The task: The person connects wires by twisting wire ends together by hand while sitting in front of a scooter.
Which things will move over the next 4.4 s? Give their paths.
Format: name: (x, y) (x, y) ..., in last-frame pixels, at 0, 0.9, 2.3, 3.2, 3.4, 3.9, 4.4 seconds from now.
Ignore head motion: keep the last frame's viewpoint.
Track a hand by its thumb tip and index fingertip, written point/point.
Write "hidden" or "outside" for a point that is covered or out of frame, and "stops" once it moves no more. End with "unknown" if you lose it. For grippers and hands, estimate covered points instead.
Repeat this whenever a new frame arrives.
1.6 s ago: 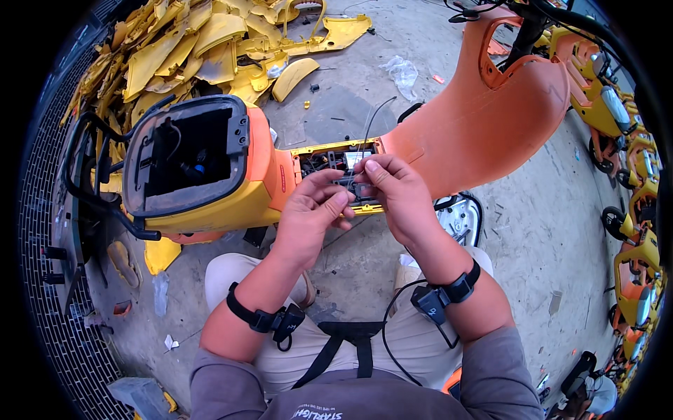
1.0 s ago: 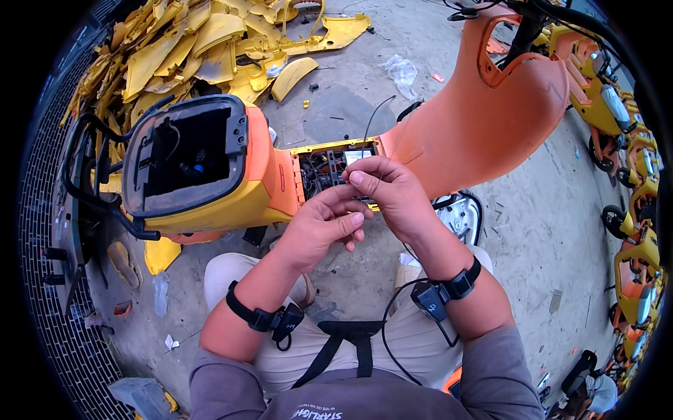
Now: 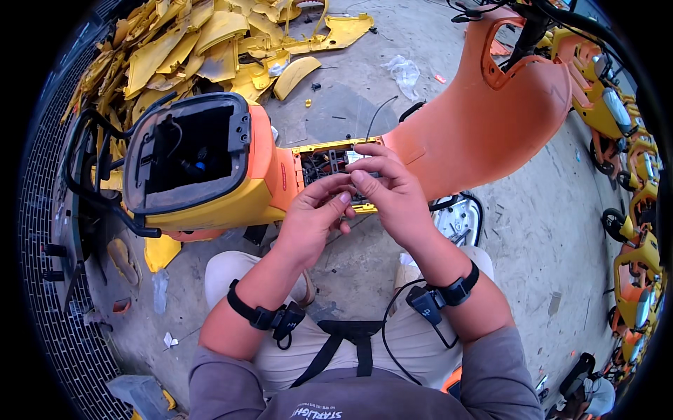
thin silver steel wire: (353, 187) (384, 200) (359, 184) (368, 188) (368, 184) (362, 187) (368, 196)
left hand: (347, 197)/(350, 180) (367, 231)/(379, 207) (353, 202)/(357, 178) (360, 211)/(364, 189) (358, 208)/(361, 186) (357, 206)/(357, 184) (362, 217)/(370, 196)
right hand: (358, 179)/(354, 162) (371, 164)/(360, 154) (369, 167)/(363, 161) (370, 164)/(367, 154) (380, 161)/(378, 148) (369, 163)/(366, 161) (371, 165)/(356, 161)

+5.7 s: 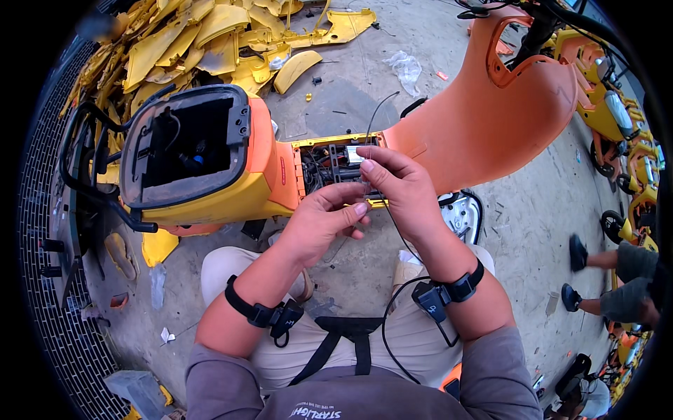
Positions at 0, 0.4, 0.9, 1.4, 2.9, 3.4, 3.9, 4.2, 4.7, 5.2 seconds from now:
thin silver steel wire: (367, 189) (363, 183) (364, 181) (368, 173) (366, 173) (361, 180) (367, 193) (359, 180) (357, 185) (351, 176)
left hand: (363, 206)/(368, 191) (359, 201)/(361, 184) (357, 195)/(360, 175) (356, 198)/(365, 188) (355, 198)/(361, 189) (349, 193)/(354, 185) (368, 221)/(374, 200) (359, 207)/(358, 184) (359, 201)/(359, 191) (346, 185)/(349, 190)
right hand: (369, 164)/(360, 153) (373, 162)/(372, 144) (375, 160)/(362, 158) (393, 148)/(376, 145) (386, 149)/(362, 151) (377, 154)/(364, 158) (358, 171)/(352, 165) (368, 170)/(355, 154) (358, 173)/(351, 172) (361, 174)/(355, 174)

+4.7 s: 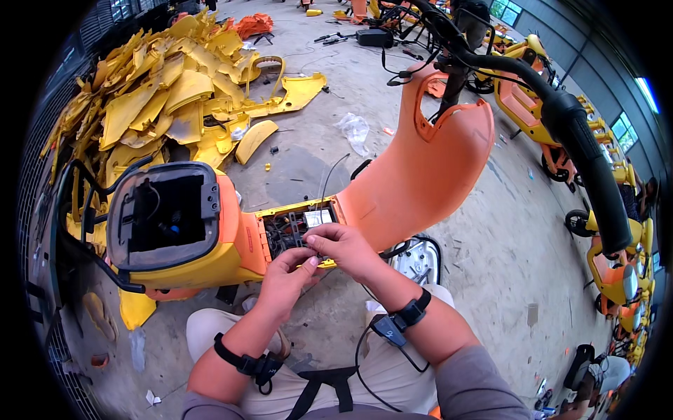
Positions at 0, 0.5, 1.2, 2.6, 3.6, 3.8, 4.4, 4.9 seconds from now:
thin silver steel wire: (312, 248) (305, 240) (263, 255) (278, 228) (291, 234) (299, 228) (226, 249) (203, 276)
left hand: (315, 260)/(315, 252) (302, 249)/(305, 253) (250, 266)/(263, 267) (263, 243)/(265, 240) (265, 251)/(266, 252) (270, 252)/(273, 251) (206, 239)/(213, 238) (171, 259)/(174, 259)
right hand: (311, 238)/(306, 237) (313, 239)/(309, 238) (269, 256)/(273, 251) (292, 211)/(290, 213) (306, 227)/(301, 227) (311, 223)/(306, 224) (271, 265)/(267, 260) (263, 288)/(260, 293)

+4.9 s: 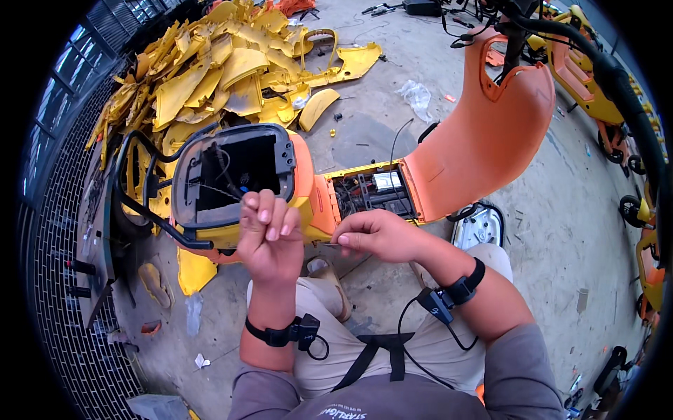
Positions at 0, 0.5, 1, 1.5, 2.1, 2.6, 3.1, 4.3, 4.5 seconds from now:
thin silver steel wire: (282, 223) (280, 219) (290, 218) (300, 205) (306, 242) (303, 192) (310, 210) (309, 233) (311, 228)
left hand: (250, 205)/(253, 204) (230, 208)/(233, 208) (229, 197)/(234, 193) (254, 194)/(263, 191) (245, 189)/(253, 173) (257, 186)/(265, 168) (261, 185)/(270, 168) (264, 185)/(272, 168) (267, 186)/(275, 168)
right hand: (341, 237)/(336, 243) (360, 223)/(355, 225) (376, 246)/(365, 241) (378, 210)/(375, 207) (387, 249)/(377, 247) (406, 185)/(399, 181) (403, 215)/(398, 210) (401, 238)/(389, 234) (399, 239)/(392, 236)

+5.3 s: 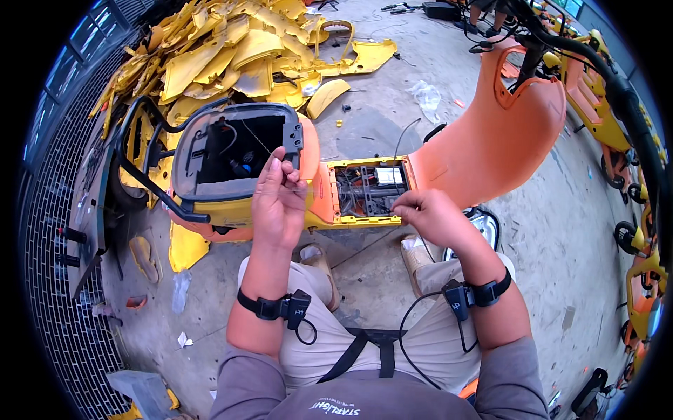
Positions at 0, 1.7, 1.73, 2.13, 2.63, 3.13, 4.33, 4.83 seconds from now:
thin silver steel wire: (316, 202) (312, 195) (312, 195) (317, 188) (321, 197) (322, 207) (327, 210) (326, 195)
left hand: (271, 164)/(282, 149) (260, 166)/(263, 155) (259, 167)/(262, 155) (284, 168)/(280, 150) (291, 167)/(300, 162) (308, 173)/(306, 163) (296, 180)/(304, 159) (290, 176)/(300, 160)
right hand: (399, 216)/(397, 215) (403, 220)/(403, 220) (403, 223)/(403, 222) (403, 215)/(404, 216) (401, 211)/(401, 214) (407, 216)/(407, 211) (403, 205)/(405, 201) (404, 195)/(412, 191)

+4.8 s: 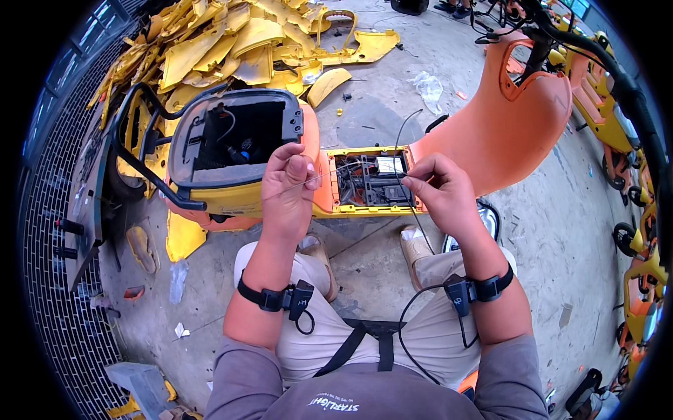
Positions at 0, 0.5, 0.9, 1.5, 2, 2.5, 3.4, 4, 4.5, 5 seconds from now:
thin silver steel wire: (328, 181) (328, 198) (333, 194) (346, 194) (366, 196) (355, 203) (379, 184) (373, 185) stops
left hand: (291, 160)/(301, 145) (297, 157)/(305, 146) (308, 171)/(310, 152) (338, 173)/(336, 163) (378, 191)/(378, 184) (354, 173)/(357, 171) (374, 198)/(376, 177) (353, 176)/(359, 178) (349, 173)/(354, 181) (358, 186)/(362, 189)
right hand: (408, 183)/(416, 180) (409, 197)/(410, 197) (408, 187)/(413, 186) (395, 204)/(393, 188) (381, 208)/(383, 219) (364, 226)/(354, 222) (394, 177)/(389, 169) (389, 186)/(384, 178) (391, 189)/(385, 181) (381, 188)/(372, 183)

